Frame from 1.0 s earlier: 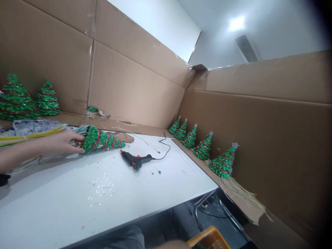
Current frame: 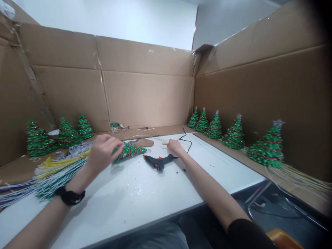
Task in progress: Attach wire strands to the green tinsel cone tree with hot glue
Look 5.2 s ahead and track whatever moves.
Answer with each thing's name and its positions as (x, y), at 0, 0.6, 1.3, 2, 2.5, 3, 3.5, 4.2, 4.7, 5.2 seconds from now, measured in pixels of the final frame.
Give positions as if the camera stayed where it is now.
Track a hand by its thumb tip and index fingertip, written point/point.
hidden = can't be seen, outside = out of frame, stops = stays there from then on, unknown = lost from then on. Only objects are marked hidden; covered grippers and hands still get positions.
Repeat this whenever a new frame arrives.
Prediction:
pale wire strand: (159, 140) (158, 139) (140, 122) (128, 138) (126, 143) (130, 139) (120, 138) (120, 141) (121, 137) (119, 146)
small wooden-handled tool: (165, 144) (166, 145) hidden hidden (147, 151) (150, 147) (154, 144) (163, 135) (165, 130) (169, 129)
left hand: (121, 146)/(121, 148) (136, 159)/(135, 164) (132, 150)/(142, 159) (132, 152)/(142, 154) (131, 152)/(141, 157) (127, 149)/(141, 152) (118, 142)/(124, 145) (123, 143)/(131, 144) (121, 142)/(127, 143) (128, 146)/(132, 148)
right hand: (170, 145)/(170, 143) (169, 146)/(169, 146) (160, 127)/(161, 133) (144, 148)/(146, 150) (138, 152)/(142, 154) (139, 146)/(142, 149) (143, 142)/(146, 147) (155, 135)/(159, 140) (157, 127)/(153, 133) (158, 128)/(155, 131)

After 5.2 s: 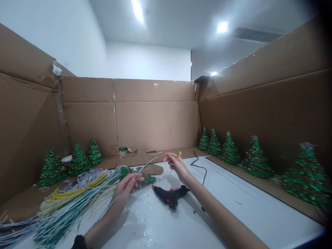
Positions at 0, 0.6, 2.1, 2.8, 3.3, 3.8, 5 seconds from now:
pale wire strand: (130, 181) (140, 186) (150, 185) (151, 179) (156, 168) (162, 170) (171, 178)
small wooden-handled tool: (179, 155) (176, 156) (178, 156) (182, 156) (191, 154) (194, 154) (150, 186)
left hand: (137, 176)/(141, 177) (142, 185)/(147, 186) (146, 188)/(151, 191) (148, 187)/(153, 187) (138, 179)/(141, 178) (140, 184)/(139, 188) (143, 184)/(142, 188)
right hand: (167, 153)/(165, 157) (164, 155)/(161, 155) (167, 156)/(165, 154) (170, 157)/(169, 155) (183, 155)/(184, 153) (187, 154)/(188, 152) (145, 181)/(145, 184)

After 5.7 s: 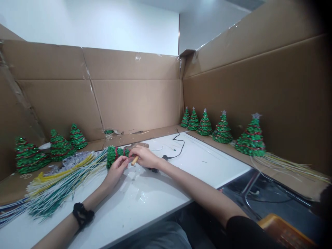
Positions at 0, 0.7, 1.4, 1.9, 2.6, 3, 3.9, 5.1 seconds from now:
pale wire strand: (156, 150) (155, 150) (155, 151) (155, 151) (165, 148) stops
small wooden-handled tool: (135, 160) (136, 156) (138, 156) (136, 158) (145, 147) (142, 150) (142, 152) (141, 153)
left hand: (131, 159)/(129, 162) (128, 159)/(126, 165) (127, 156)/(125, 164) (128, 160)/(124, 167) (110, 152)/(107, 161) (115, 153)/(114, 156) stops
right hand: (133, 158)/(129, 160) (135, 157)/(130, 158) (129, 157)/(129, 158) (129, 160)/(129, 160) (147, 147)/(143, 147) (143, 151)/(140, 152) (140, 154)/(139, 155) (141, 154)/(140, 154)

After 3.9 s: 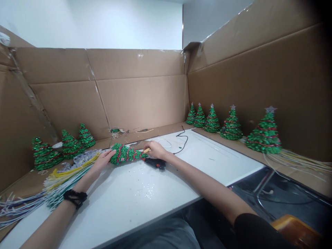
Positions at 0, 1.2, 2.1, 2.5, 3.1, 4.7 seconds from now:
left hand: (118, 151)/(119, 151) (120, 150)/(121, 152) (123, 150)/(123, 154) (123, 150)/(124, 153) (114, 151)/(118, 157) (118, 159)/(125, 161)
right hand: (146, 152)/(145, 153) (146, 152)/(145, 152) (148, 151)/(146, 152) (150, 151)/(147, 151) (153, 150)/(151, 151) (154, 150)/(152, 152)

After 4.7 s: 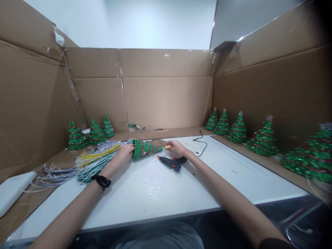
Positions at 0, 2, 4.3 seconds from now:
left hand: (135, 152)/(141, 154) (137, 155)/(146, 153) (144, 155)/(148, 150)
right hand: (169, 149)/(167, 151) (164, 146)/(160, 147) (164, 148)/(162, 150)

